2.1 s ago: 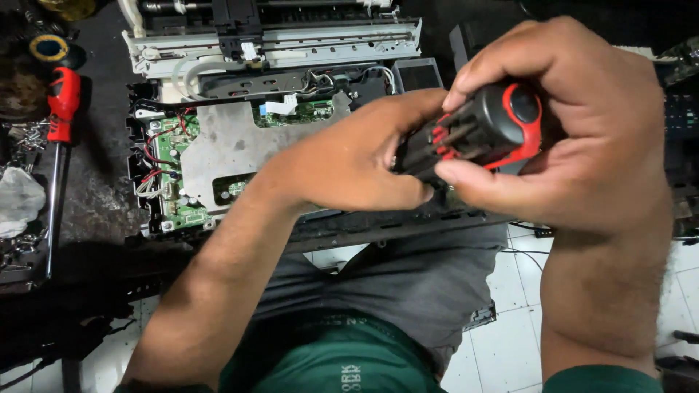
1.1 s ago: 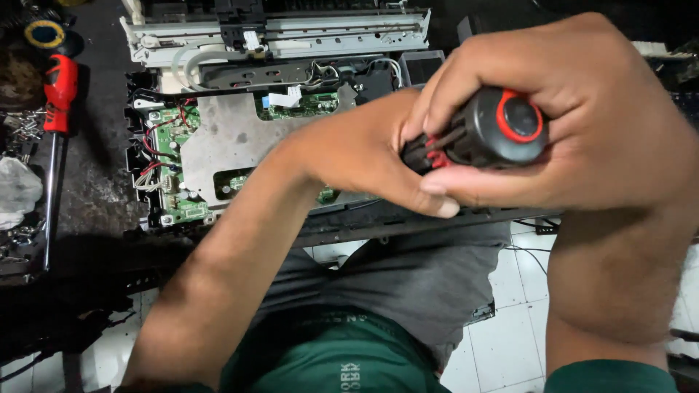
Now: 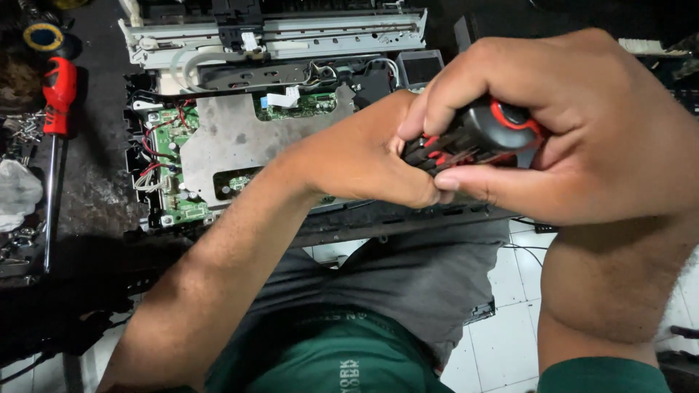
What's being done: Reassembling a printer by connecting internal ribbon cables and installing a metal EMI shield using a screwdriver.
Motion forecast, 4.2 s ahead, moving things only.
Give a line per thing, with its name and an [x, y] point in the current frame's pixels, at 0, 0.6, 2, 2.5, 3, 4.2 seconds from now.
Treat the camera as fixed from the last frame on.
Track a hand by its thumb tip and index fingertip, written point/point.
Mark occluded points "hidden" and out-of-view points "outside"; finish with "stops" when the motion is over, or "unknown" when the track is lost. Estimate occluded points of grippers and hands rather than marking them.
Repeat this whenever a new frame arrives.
black and red multi-bit screwdriver: [472, 136] [466, 135] outside outside outside outside
left hand: [435, 192]/[425, 184] [442, 185]/[419, 177] [155, 206]/[113, 166] [117, 255]/[78, 205] [158, 231]/[92, 170] [317, 107]/[284, 63]
right hand: [429, 177]/[432, 129] [447, 167]/[431, 121] outside outside outside outside

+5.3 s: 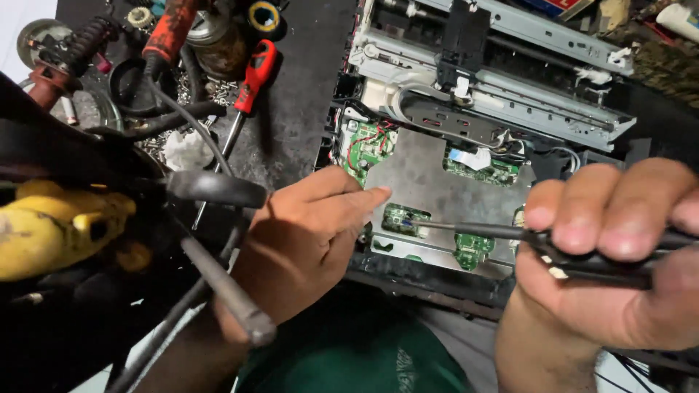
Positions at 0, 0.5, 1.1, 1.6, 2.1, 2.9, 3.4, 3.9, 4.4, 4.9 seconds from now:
black and red multi-bit screwdriver: [644, 260] [611, 252] [606, 265] [572, 231] [544, 225] [514, 221] [493, 218] [493, 211] [487, 206] [446, 153]
small silver screw: [407, 222] [381, 226] [380, 229] [370, 224] [366, 232] [337, 239] [334, 237] [356, 234] [352, 230] hidden
left hand: [362, 205]/[387, 190] [376, 210]/[372, 216] [388, 225]/[388, 223] [377, 221]/[389, 212] [379, 230]/[386, 215] [344, 271]/[342, 237] [342, 270]/[346, 248] [342, 261]/[359, 240] [336, 238]/[359, 218] [379, 221]/[371, 227]
right hand: [685, 266]/[680, 225] [612, 260]/[613, 226] [595, 258]/[602, 223] [514, 223]/[538, 192] [442, 235]/[470, 200] [408, 234]/[432, 207] [394, 228]/[423, 206] [398, 228]/[426, 206] [385, 229]/[409, 206] [350, 196]/[375, 179]

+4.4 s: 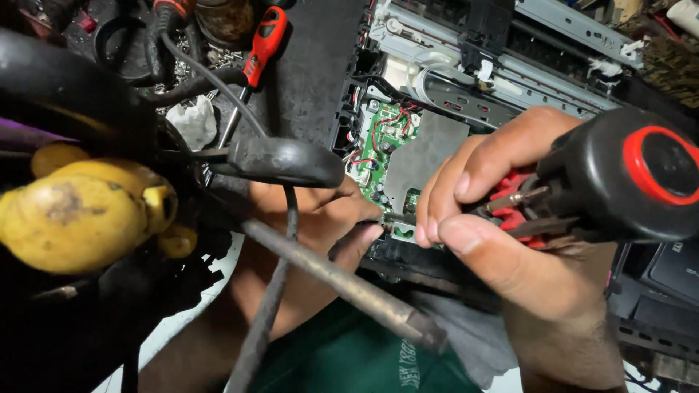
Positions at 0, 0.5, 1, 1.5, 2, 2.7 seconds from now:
black and red multi-bit screwdriver: [568, 194] [520, 135] [507, 127] [491, 118] [472, 142] [514, 216]
left hand: [354, 225]/[378, 204] [402, 209]/[391, 214] [407, 225]/[403, 217] [403, 223]/[396, 214] [384, 218]/[382, 205] [408, 257]/[400, 214]
right hand: [444, 217]/[470, 193] [405, 180]/[431, 163] [394, 167]/[413, 153] [384, 156]/[401, 145] [366, 185]/[389, 167] [404, 246]/[429, 206]

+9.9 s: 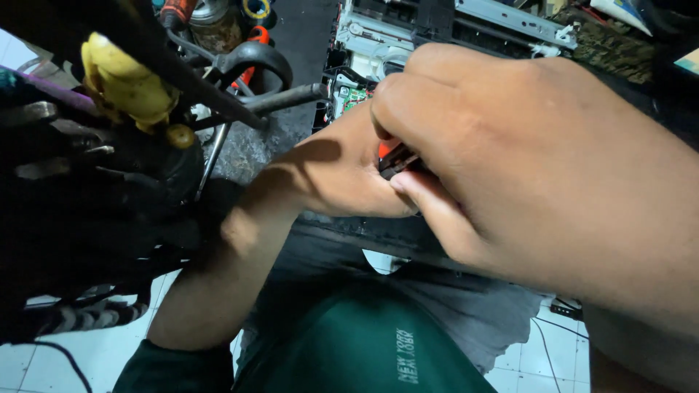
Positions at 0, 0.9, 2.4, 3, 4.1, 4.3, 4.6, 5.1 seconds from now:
black and red multi-bit screwdriver: [395, 155] [595, 171] outside [664, 158] [698, 180] outside outside outside
small silver screw: hidden hidden hidden hidden [565, 123] [566, 130] [566, 152] [567, 145]
left hand: [429, 183]/[406, 172] [549, 227]/[551, 151] [517, 153]/[523, 106] [329, 153]/[321, 123] [389, 144]/[382, 122] [489, 179]/[490, 140] [556, 183]/[531, 138] [540, 163]/[547, 147]
right hand: [509, 181]/[525, 157] [642, 228]/[689, 111] [690, 174]/[694, 148] [613, 137]/[623, 123] [638, 164]/[647, 146] [681, 185]/[678, 158] outside outside

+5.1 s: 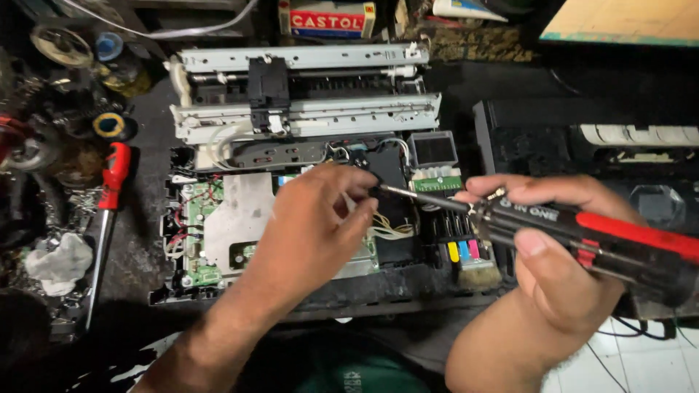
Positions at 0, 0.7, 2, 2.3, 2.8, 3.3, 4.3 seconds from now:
black and red multi-bit screwdriver: [584, 240] [548, 215] [583, 236] [586, 234] [588, 235] [594, 247] [599, 245]
left hand: [372, 206]/[377, 186] [363, 211]/[370, 206] [332, 168]/[353, 180] [348, 176]/[369, 189] [349, 173]/[373, 196] [355, 183]/[370, 193] [367, 198]/[370, 195]
right hand: [525, 232]/[520, 194] [486, 202]/[488, 185] [517, 215]/[520, 197] [515, 214]/[520, 194] [518, 213]/[524, 195] [525, 227]/[527, 202] [528, 223]/[534, 198]

